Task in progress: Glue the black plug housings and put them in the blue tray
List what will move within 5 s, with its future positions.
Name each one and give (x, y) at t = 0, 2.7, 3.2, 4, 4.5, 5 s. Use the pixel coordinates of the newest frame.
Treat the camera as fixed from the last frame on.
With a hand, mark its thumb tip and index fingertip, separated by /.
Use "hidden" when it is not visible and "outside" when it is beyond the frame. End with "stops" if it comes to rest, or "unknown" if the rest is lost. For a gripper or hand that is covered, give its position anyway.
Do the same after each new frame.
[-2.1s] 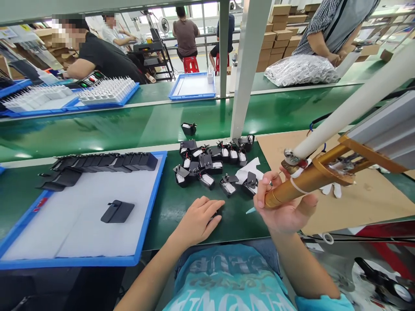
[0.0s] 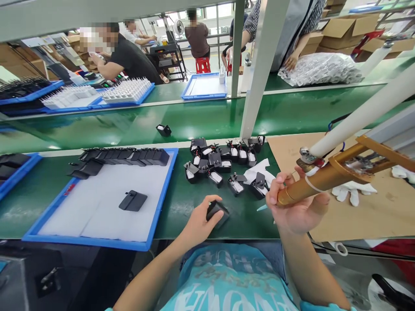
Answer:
gold glue dispenser with blue nozzle: (320, 181) (310, 183) (308, 185) (302, 176) (285, 177) (285, 177)
black plug housing: (163, 130) (137, 150) (202, 210) (211, 218) (211, 214) (211, 217)
left hand: (220, 211)/(220, 201) (134, 156)/(140, 144) (207, 205)/(199, 200) (221, 228)/(226, 200) (221, 218)/(218, 206) (223, 220)/(218, 208)
right hand: (332, 192)/(291, 179) (325, 198)/(294, 174) (318, 201)/(293, 176) (299, 193)/(277, 168) (283, 197)/(253, 165) (283, 194)/(250, 180)

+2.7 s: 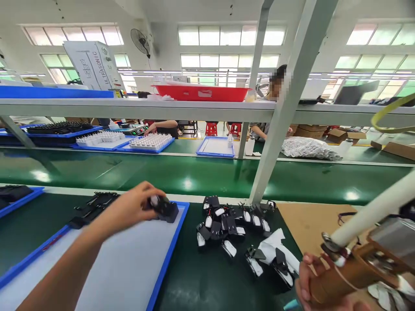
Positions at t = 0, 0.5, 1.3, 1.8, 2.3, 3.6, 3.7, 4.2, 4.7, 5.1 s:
gold glue dispenser with blue nozzle: (344, 276) (347, 282) (339, 269) (325, 271) (325, 270) (318, 269) (318, 266) (330, 270) (339, 275) (346, 276)
black plug housing: (162, 206) (218, 301) outside outside outside outside (243, 310) (232, 296) (236, 294) (236, 300)
left hand: (156, 212)/(163, 199) (219, 294)/(208, 282) outside/(245, 287) outside/(233, 298) outside/(237, 302) outside/(248, 293) outside/(243, 294) (243, 308)/(241, 275) (229, 295)/(241, 289) (237, 304)/(241, 278)
right hand: (370, 304)/(321, 259) (366, 308)/(325, 265) (342, 293)/(309, 254) (331, 298)/(286, 247) (329, 294)/(286, 266) (332, 301)/(284, 250) (333, 297)/(285, 249) (345, 296)/(301, 262) (358, 304)/(313, 269) outside/(320, 278)

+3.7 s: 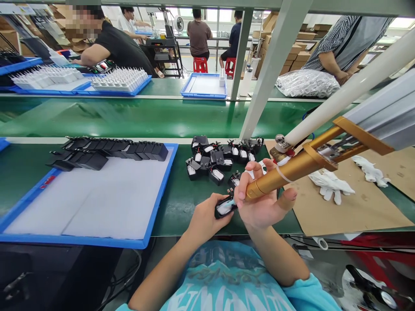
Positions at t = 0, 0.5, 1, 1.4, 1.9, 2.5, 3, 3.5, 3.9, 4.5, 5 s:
gold glue dispenser with blue nozzle: (293, 169) (302, 173) (308, 176) (313, 178) (314, 177) (317, 179) (319, 174) (315, 174) (319, 173) (318, 173) (302, 172)
black plug housing: (224, 207) (216, 201) (219, 200) (218, 204) (219, 205) (222, 207) (215, 206) (142, 181) stops
black plug housing: (193, 169) (193, 169) (193, 169) (193, 169) (193, 169) (193, 169) (193, 169) (193, 169) (191, 167) (209, 209) (209, 208)
left hand: (229, 213)/(226, 201) (225, 207)/(225, 191) (215, 202)/(225, 198) (221, 206)/(225, 192) (224, 206)/(227, 198) (222, 197)/(220, 193) (211, 192)/(215, 191) (146, 177)/(138, 164) (195, 175)/(190, 150) (213, 219)/(216, 187) (213, 211)/(210, 197)
right hand: (300, 188)/(265, 162) (309, 188)/(277, 170) (317, 192)/(286, 175) (322, 196)/(290, 181) (324, 195)/(295, 181) (324, 195)/(296, 180) (321, 190)/(295, 175) (319, 189)/(296, 173) (318, 189)/(296, 175) (316, 190)/(294, 174) (295, 189)/(278, 164)

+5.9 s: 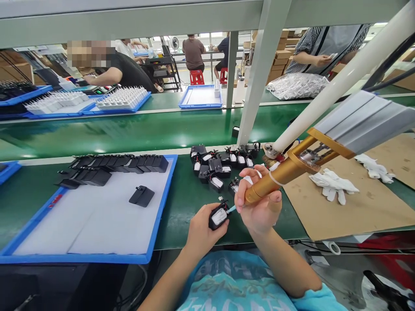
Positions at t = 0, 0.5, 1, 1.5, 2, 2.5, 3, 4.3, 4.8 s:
gold glue dispenser with blue nozzle: (282, 173) (277, 174) (280, 174) (289, 174) (294, 173) (293, 175) (302, 176) hidden hidden
black plug housing: (219, 217) (226, 215) (220, 212) (217, 206) (223, 210) (224, 213) (210, 213) (114, 173) hidden
black plug housing: (235, 133) (235, 133) (235, 133) (235, 133) (235, 133) (235, 133) (235, 133) (235, 133) (147, 130)
left hand: (223, 220)/(221, 207) (233, 217)/(231, 205) (223, 218)/(223, 206) (221, 206)/(225, 200) (223, 212)/(231, 198) (227, 212)/(226, 205) (203, 194)/(211, 196) (121, 176)/(115, 167) (153, 138)/(154, 132)
right hand: (280, 192)/(257, 168) (273, 192)/(250, 175) (286, 190)/(260, 168) (295, 188)/(268, 176) (300, 188)/(274, 175) (299, 187)/(276, 175) (307, 191)/(283, 174) unknown

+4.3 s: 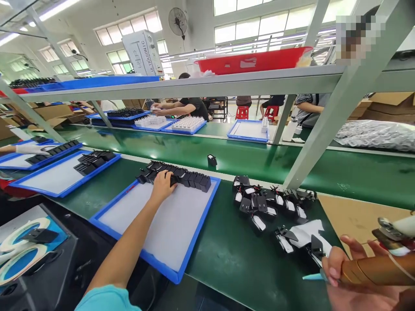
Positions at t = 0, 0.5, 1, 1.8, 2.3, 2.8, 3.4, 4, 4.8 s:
gold glue dispenser with blue nozzle: hidden hidden (399, 272) (412, 266) (405, 263) (405, 261) (390, 258) (376, 247) (373, 246)
black plug housing: (212, 162) (205, 158) (209, 157) (249, 267) (250, 265) (249, 263) (238, 257) (252, 263) (260, 263)
left hand: (174, 183)/(173, 175) (203, 157)/(205, 153) (209, 160)/(206, 157) (252, 284)/(264, 245) (247, 277)/(260, 260) (255, 273)/(258, 242) (240, 265)/(243, 241) (261, 271)/(259, 254) (269, 271)/(265, 250)

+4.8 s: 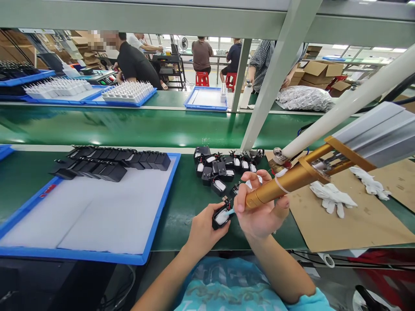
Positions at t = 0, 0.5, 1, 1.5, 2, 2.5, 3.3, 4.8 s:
gold glue dispenser with blue nozzle: (292, 180) (290, 181) (295, 179) (300, 180) (303, 182) (303, 183) (305, 185) (314, 185)
black plug housing: (221, 217) (225, 218) (213, 214) (215, 206) (211, 207) (212, 211) (212, 210) (134, 186)
left hand: (227, 221)/(224, 206) (229, 222)/(227, 208) (219, 222)/(217, 203) (220, 207)/(224, 203) (212, 208)/(215, 201) (219, 209)/(224, 200) (215, 201)/(214, 187) (157, 205)/(152, 207)
right hand: (289, 196)/(259, 175) (288, 199)/(257, 177) (298, 194)/(268, 172) (306, 195)/(277, 176) (308, 197)/(280, 178) (309, 198)/(282, 178) (313, 201)/(284, 182) (316, 202)/(291, 182)

